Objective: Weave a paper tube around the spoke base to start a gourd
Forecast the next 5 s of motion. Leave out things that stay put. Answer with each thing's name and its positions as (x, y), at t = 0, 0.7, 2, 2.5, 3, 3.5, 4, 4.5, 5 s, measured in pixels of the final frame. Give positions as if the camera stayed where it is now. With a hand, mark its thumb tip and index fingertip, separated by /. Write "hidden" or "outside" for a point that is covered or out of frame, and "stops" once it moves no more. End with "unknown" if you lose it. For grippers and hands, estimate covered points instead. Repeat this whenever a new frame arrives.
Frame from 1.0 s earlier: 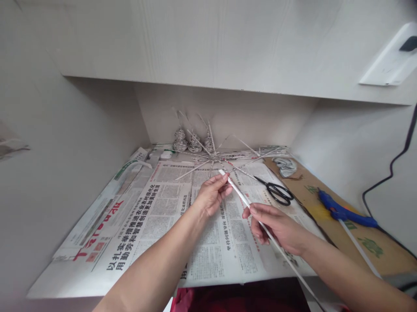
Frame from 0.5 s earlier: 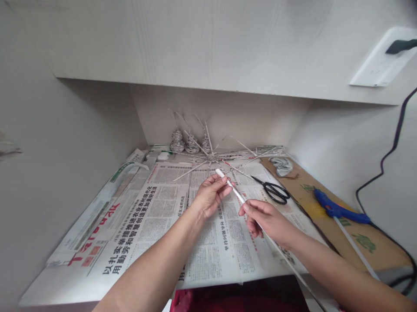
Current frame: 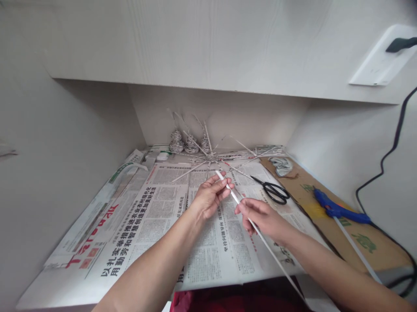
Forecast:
long rolled paper tube: (257, 230) (257, 226) (254, 221) (253, 221) (254, 220) (253, 221) (252, 222) (252, 225) (251, 222)
left hand: (227, 182)/(225, 174) (224, 179)/(224, 176) (227, 182)/(227, 181) (225, 182)/(225, 180) (224, 182)/(224, 180) (224, 182)/(224, 179) (229, 186)/(229, 181) (231, 188)/(230, 180) (227, 186)/(227, 182)
right hand: (242, 205)/(240, 214) (237, 193)/(235, 206) (229, 188)/(228, 197) (230, 188)/(230, 200) (232, 188)/(231, 201) (229, 190)/(229, 199) (232, 182)/(230, 184) (232, 181)/(229, 184) (234, 184)/(234, 190)

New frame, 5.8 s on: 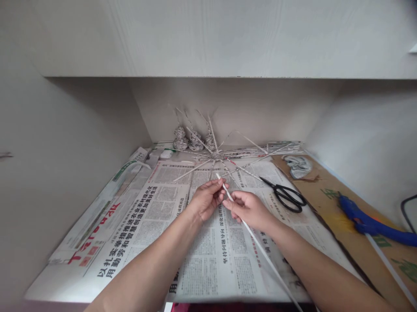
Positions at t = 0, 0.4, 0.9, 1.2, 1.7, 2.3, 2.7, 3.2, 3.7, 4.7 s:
left hand: (223, 182)/(225, 181) (221, 181)/(224, 180) (222, 181)/(226, 179) (222, 180)/(226, 180) (220, 179)/(224, 179) (215, 176)/(218, 176) (211, 173)/(215, 174) (222, 181)/(226, 183) (225, 183)/(229, 182) (228, 186)/(229, 183)
right hand: (227, 199)/(227, 207) (230, 195)/(229, 204) (229, 196)/(228, 205) (234, 190)/(230, 204) (230, 196)/(228, 208) (231, 195)/(232, 211) (228, 199)/(229, 214) (230, 194)/(226, 205) stops

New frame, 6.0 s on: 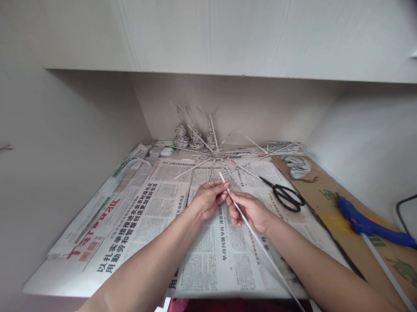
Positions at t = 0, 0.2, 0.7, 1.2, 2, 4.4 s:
long rolled paper tube: (251, 228) (250, 228) (251, 229) (254, 234) (257, 238) (264, 250)
left hand: (229, 185)/(228, 182) (229, 185)/(227, 182) (229, 185)/(226, 183) (234, 188)/(232, 186) (235, 190)/(231, 186) (232, 188)/(232, 187)
right hand: (232, 192)/(230, 203) (231, 192)/(229, 203) (235, 188)/(233, 194) (222, 182)/(227, 182) (233, 180)/(235, 181) (387, 238)/(365, 213)

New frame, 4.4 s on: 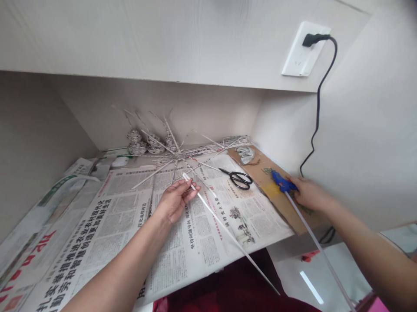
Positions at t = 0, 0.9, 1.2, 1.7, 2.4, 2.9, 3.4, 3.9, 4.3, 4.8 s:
long rolled paper tube: (223, 225) (219, 223) stops
blue hot glue gun: (283, 184) (236, 182) (219, 189) (215, 189) (215, 187) (209, 189) (209, 188) (214, 192) (211, 193) (210, 193)
left hand: (191, 182)/(191, 181) (196, 186)/(194, 183) (197, 186)/(194, 183) stops
right hand: (297, 190)/(286, 178) (244, 191)/(235, 189) (233, 196)/(225, 199) (232, 196)/(226, 203) (230, 194)/(228, 205) (227, 196)/(223, 204) (226, 193)/(222, 201) (228, 205)/(235, 213) (225, 204)/(223, 203) (225, 205)/(223, 202)

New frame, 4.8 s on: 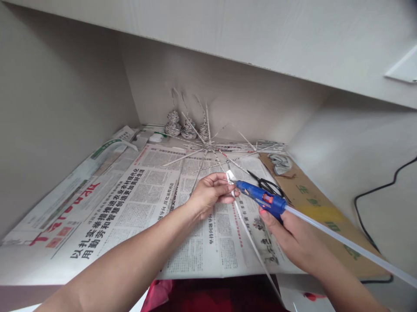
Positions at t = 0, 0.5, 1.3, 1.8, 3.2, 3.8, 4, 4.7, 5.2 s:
long rolled paper tube: (248, 230) (248, 230) (250, 232) (254, 238) (253, 230) (252, 229) (251, 228) (251, 223) (251, 217)
blue hot glue gun: (265, 198) (264, 199) (297, 197) (332, 210) (343, 217) stops
left hand: (235, 187)/(231, 179) (235, 187)/(232, 179) (235, 187)/(231, 181) (236, 188)/(231, 182) (233, 183)/(230, 180) (233, 184)/(230, 182) (234, 184)/(232, 180) (229, 177)/(226, 178) (217, 165)/(216, 165)
right hand: (264, 214)/(260, 211) (263, 216)/(259, 211) (294, 210)/(287, 198) (341, 220)/(332, 209) (239, 196)/(237, 207) (238, 196)/(235, 210) (239, 195)/(234, 209) (240, 197)/(236, 211) (249, 216)/(248, 229)

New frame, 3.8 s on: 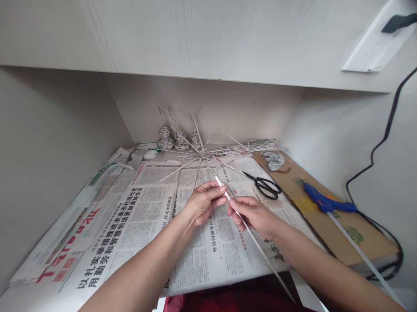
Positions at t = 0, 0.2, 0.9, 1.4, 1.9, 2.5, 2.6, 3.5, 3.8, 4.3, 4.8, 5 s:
long rolled paper tube: (249, 231) (248, 230) (247, 224) (246, 218) (248, 220) (243, 216) (243, 216) (233, 150) hidden hidden hidden hidden
woven paper spoke base: (203, 154) (203, 154) (203, 154) (203, 154) (203, 154) (203, 154) (203, 154) (203, 154) (203, 155) (208, 145) (223, 154) (215, 178)
left hand: (225, 189)/(223, 187) (226, 189)/(225, 185) (220, 183)/(219, 184) (207, 173)/(208, 173) (198, 167)/(199, 165) (194, 166)/(195, 165) (194, 165)/(195, 166) (178, 163)/(186, 170) (177, 163)/(185, 171) (198, 165)/(201, 168) (211, 177)/(208, 166) (207, 174)/(206, 160)
right hand: (231, 200)/(231, 215) (232, 199)/(230, 213) (233, 200)/(233, 215) (244, 218)/(246, 231) (266, 239)/(272, 253) (270, 244)/(274, 258) (271, 244)/(273, 258) (255, 141)/(250, 145) (219, 160)/(221, 160) (218, 153)/(218, 154) (244, 165)/(241, 165) (237, 190)/(237, 193)

